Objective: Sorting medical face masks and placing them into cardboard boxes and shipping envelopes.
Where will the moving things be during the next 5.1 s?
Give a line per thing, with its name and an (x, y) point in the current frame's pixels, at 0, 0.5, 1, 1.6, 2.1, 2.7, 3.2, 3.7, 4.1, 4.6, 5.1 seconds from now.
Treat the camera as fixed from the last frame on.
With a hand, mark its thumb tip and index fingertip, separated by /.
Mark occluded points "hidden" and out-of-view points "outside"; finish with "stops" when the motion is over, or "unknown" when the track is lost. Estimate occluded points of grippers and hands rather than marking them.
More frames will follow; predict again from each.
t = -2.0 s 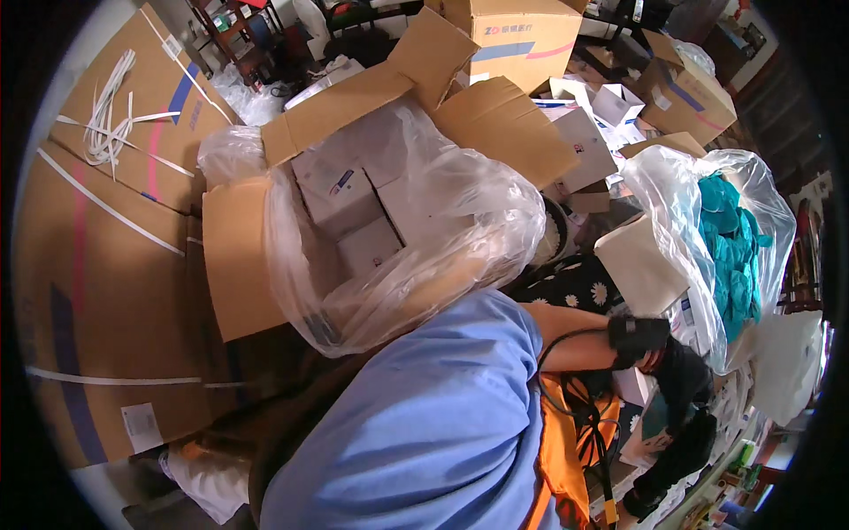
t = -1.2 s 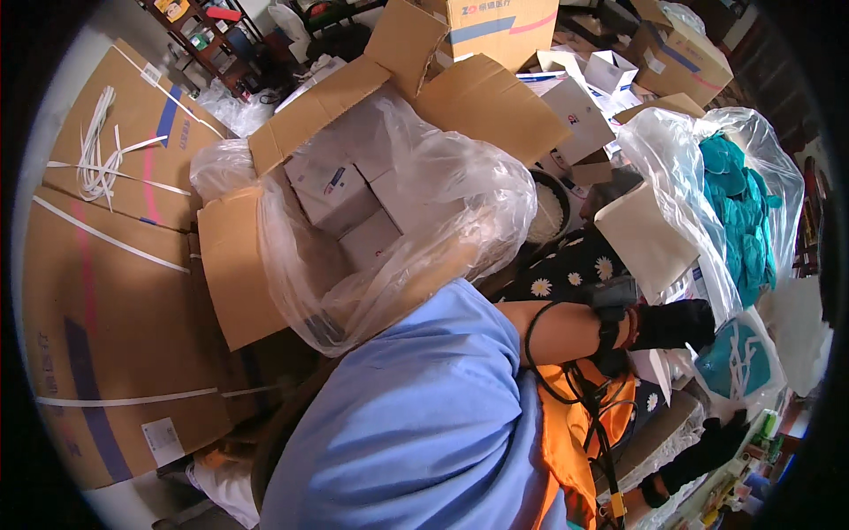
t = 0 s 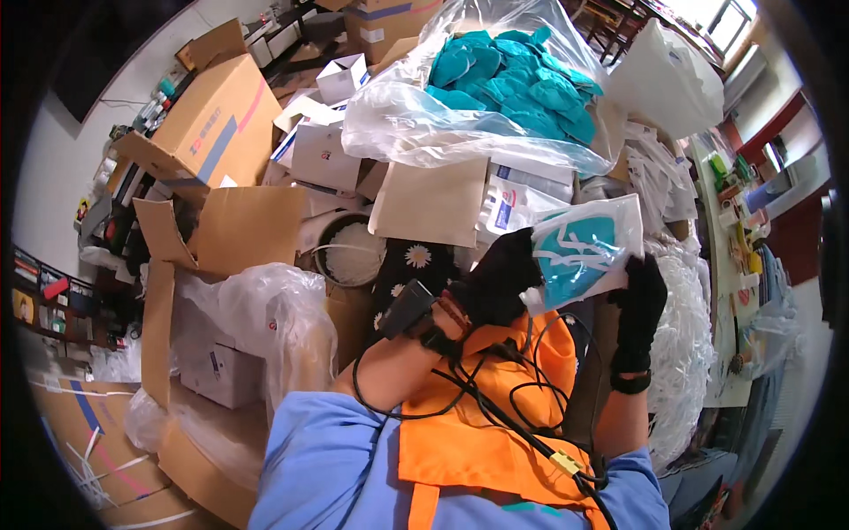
teal folded mask with white straps: (578, 257) (533, 310) (530, 302) (523, 309) stops
clear and white mask wrapper: (589, 248) (696, 209) (648, 203) stops
packaged teal masks: (517, 212) (517, 212) (517, 212) (521, 203) (521, 218) (522, 211) (539, 276) (556, 301) (507, 302) (524, 306) (524, 306)
packaged teal masks: hidden hidden hidden hidden hidden hidden hidden (557, 234) (557, 234) (532, 226) (525, 215)
left hand: (561, 280)/(573, 242) (495, 300)/(507, 287) (478, 297)/(487, 287) (487, 225)/(502, 188) (486, 252)/(506, 212) (517, 204)/(512, 189) (542, 208)/(544, 206) (532, 216)/(524, 217) (509, 230)/(516, 203) (495, 233)/(519, 204) (493, 238)/(505, 211)
right hand: (630, 264)/(627, 256) (690, 253)/(695, 244) (618, 208)/(633, 190) (539, 226)/(536, 210) (524, 257)/(534, 212) (539, 209)/(538, 195) (547, 223)/(538, 213) (527, 302)/(528, 289) (505, 322)/(501, 304) (539, 231)/(543, 206) (537, 239)/(539, 216)

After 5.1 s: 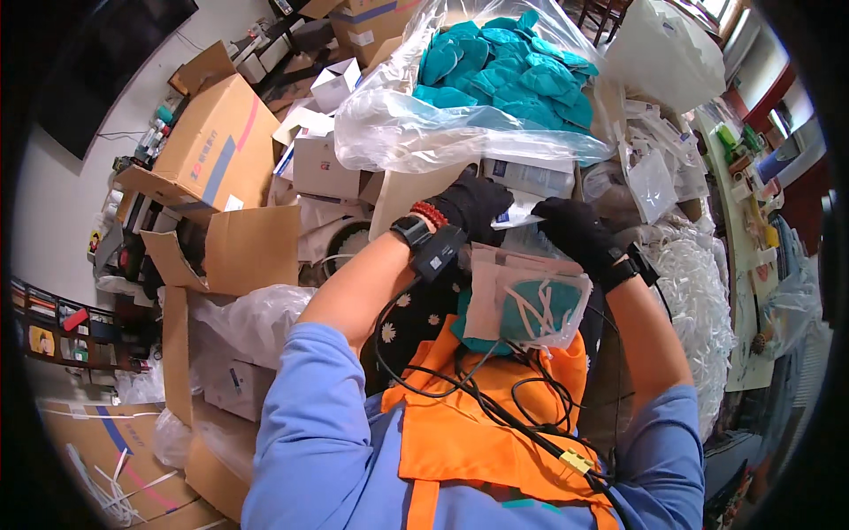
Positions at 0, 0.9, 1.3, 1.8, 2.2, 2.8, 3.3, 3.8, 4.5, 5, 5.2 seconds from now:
packaged teal masks: (520, 212) (524, 194) (542, 231) (517, 255) (518, 247) (501, 313) (485, 320) (524, 317) stops
left hand: (491, 238)/(502, 209) (508, 208)/(508, 182) (540, 183)/(534, 183) (528, 198)/(523, 197) (523, 187)/(520, 185) (504, 192)/(506, 183) (499, 178)/(513, 152) (517, 179)/(527, 163) (504, 177)/(515, 160) (535, 165)/(542, 138) (531, 159)/(539, 137)
right hand: (537, 235)/(537, 211) (555, 208)/(552, 189) (549, 196)/(548, 188) (533, 237)/(534, 228) (524, 242)/(527, 231) (511, 348)/(513, 323) (488, 315)/(475, 298) (527, 280)/(535, 253) (525, 279)/(536, 250) (549, 229)/(554, 190) (552, 229)/(562, 185)

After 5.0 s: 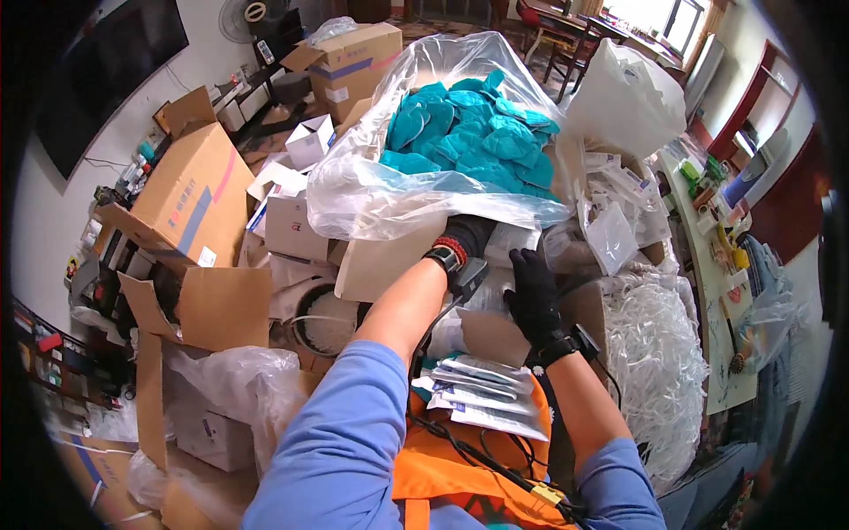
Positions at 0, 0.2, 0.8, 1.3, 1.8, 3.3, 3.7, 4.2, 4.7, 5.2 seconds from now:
packaged teal masks: (509, 244) (508, 246) (504, 273) (507, 272) (503, 276) (489, 358) (457, 368) (461, 375) (486, 385) (486, 385)
teal folded mask with white straps: hidden hidden hidden hidden hidden hidden hidden hidden (533, 303) (508, 311)
clear and white mask wrapper: hidden hidden hidden hidden hidden (501, 294) (501, 294) (498, 288) (524, 303) (496, 313)
left hand: (497, 228)/(504, 201) (493, 223)/(502, 201) (472, 266)/(479, 243) (484, 268)/(475, 249) (472, 249)/(469, 246) (480, 258)/(479, 254) (463, 298)/(472, 264) (460, 293)/(470, 261) (484, 324)/(492, 323) (496, 285)/(484, 268)
right hand: (511, 290)/(514, 253) (514, 290)/(523, 248) (536, 270)/(536, 253) (537, 247)/(541, 235) (537, 261)/(547, 240) (474, 359)/(476, 352) (459, 376)/(458, 370) (465, 384)/(471, 359) (541, 273)/(543, 250) (519, 304)/(522, 275)

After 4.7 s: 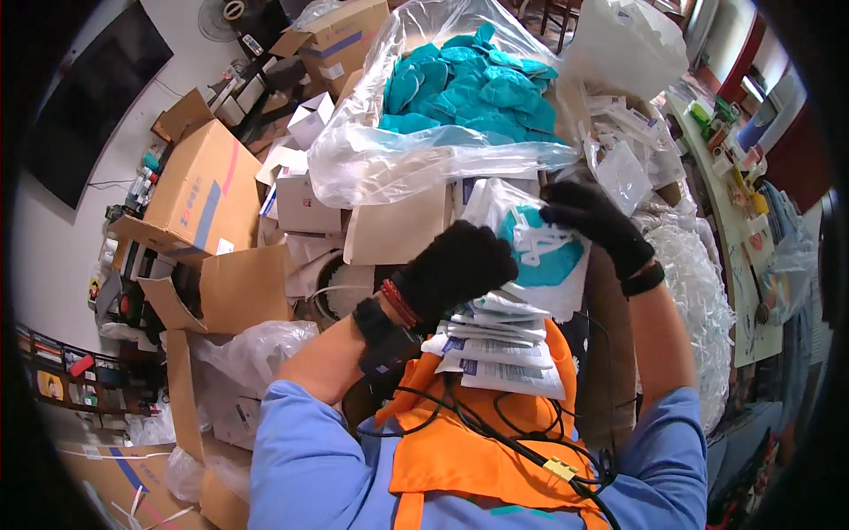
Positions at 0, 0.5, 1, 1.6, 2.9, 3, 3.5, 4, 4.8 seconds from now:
teal folded mask with white straps: (541, 246) (517, 258) (525, 291) (518, 298) (508, 299) (499, 303) (529, 285) (521, 307) (516, 305)
clear and white mask wrapper: (528, 245) (501, 259) (513, 286) (508, 293) (501, 294) (489, 294) (513, 281) (512, 303) (505, 309)
left hand: (492, 272)/(499, 270) (500, 232)/(488, 216) (510, 245)/(497, 237) (509, 246)/(514, 234) (500, 242)/(497, 238) (487, 241)/(487, 238) (493, 226)/(492, 212) (511, 243)/(508, 244) (507, 258)/(520, 246)
right hand: (547, 215)/(546, 193) (528, 250)/(529, 221) (511, 259)/(505, 251) (516, 260)/(514, 258) (513, 262)/(511, 261) (504, 275)/(504, 275) (538, 249)/(540, 243) (514, 264)/(516, 257) (527, 267)/(525, 266)

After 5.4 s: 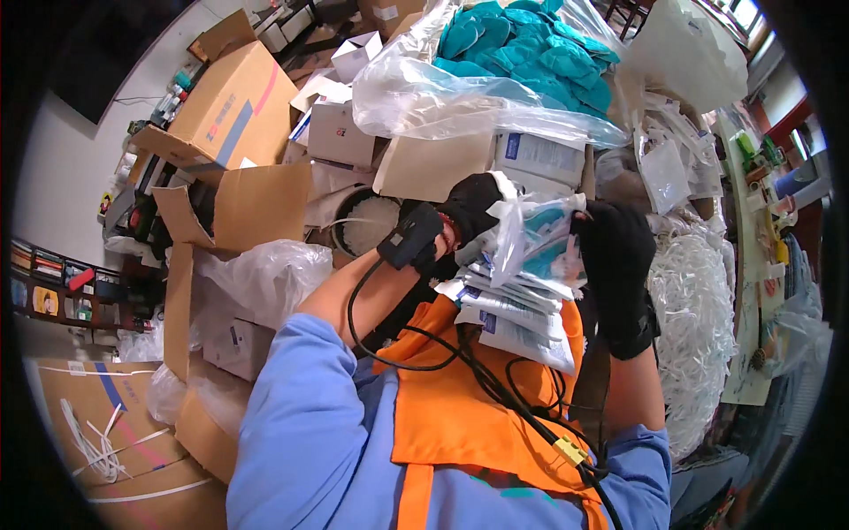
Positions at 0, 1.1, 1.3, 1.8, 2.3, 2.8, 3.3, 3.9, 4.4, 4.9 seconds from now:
teal folded mask with white straps: (544, 238) (563, 260) (571, 261) (580, 198) (580, 163) (565, 187) (573, 181) (594, 177) (568, 188) (549, 192)
clear and white mask wrapper: (535, 238) (563, 241) (563, 237) (582, 187) (575, 153) (581, 174) (589, 169) (601, 162) (576, 173) (615, 180)
left hand: (512, 211)/(512, 199) (549, 232)/(546, 221) (536, 239)/(536, 226) (545, 195)/(534, 189) (540, 179)/(528, 181) (514, 185)/(502, 153) (542, 177)/(540, 159) (550, 183)/(553, 173) (552, 189)/(555, 175) (530, 186)/(528, 175)
right hand: (577, 220)/(584, 207) (587, 213)/(589, 211) (590, 208)/(593, 210) (614, 171)/(637, 141) (620, 194)/(612, 191) (609, 192)/(613, 189) (620, 193)/(622, 187) (630, 194)/(628, 187) (601, 213)/(598, 202) (638, 221)/(641, 211)

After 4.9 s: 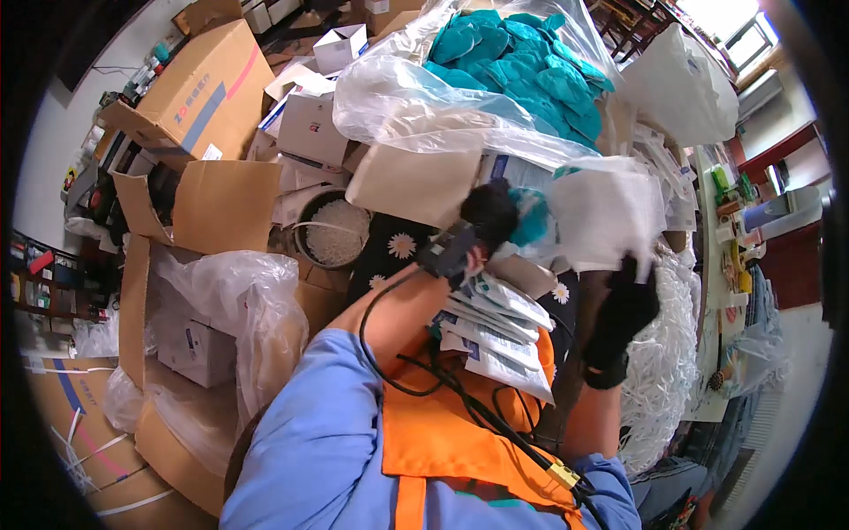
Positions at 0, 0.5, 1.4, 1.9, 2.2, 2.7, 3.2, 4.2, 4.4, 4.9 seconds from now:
packaged teal masks: (494, 329) (494, 329) (494, 329) (494, 329) (494, 329) (494, 329) (494, 329) (534, 218) (553, 188) (535, 208)
packaged teal masks: (511, 301) (511, 301) (511, 301) (511, 301) (511, 301) (511, 301) (511, 301) (560, 188) (576, 153) (552, 173)
teal folded mask with white straps: (528, 216) (544, 223) (524, 220) (525, 218) (525, 218) (525, 218) (525, 218) hidden hidden hidden
clear and white mask wrapper: (604, 216) (611, 226) (650, 215) (651, 179) hidden hidden hidden hidden hidden hidden
left hand: (511, 209)/(509, 196) (566, 204)/(563, 191) (503, 222)/(505, 185) (471, 250)/(477, 238) (465, 267)/(470, 253) (456, 264)/(467, 253) (497, 223)/(495, 208) (522, 211)/(524, 166) (541, 181)/(544, 133) (527, 152)/(522, 139)
right hand: (621, 260)/(625, 250) (627, 266)/(642, 242) (665, 219)/(684, 215) (627, 206)/(652, 172) (592, 197)/(597, 172) (613, 218)/(607, 204) (622, 316)/(614, 272) (585, 292)/(602, 243) (596, 222)/(621, 171) (552, 210)/(573, 174)

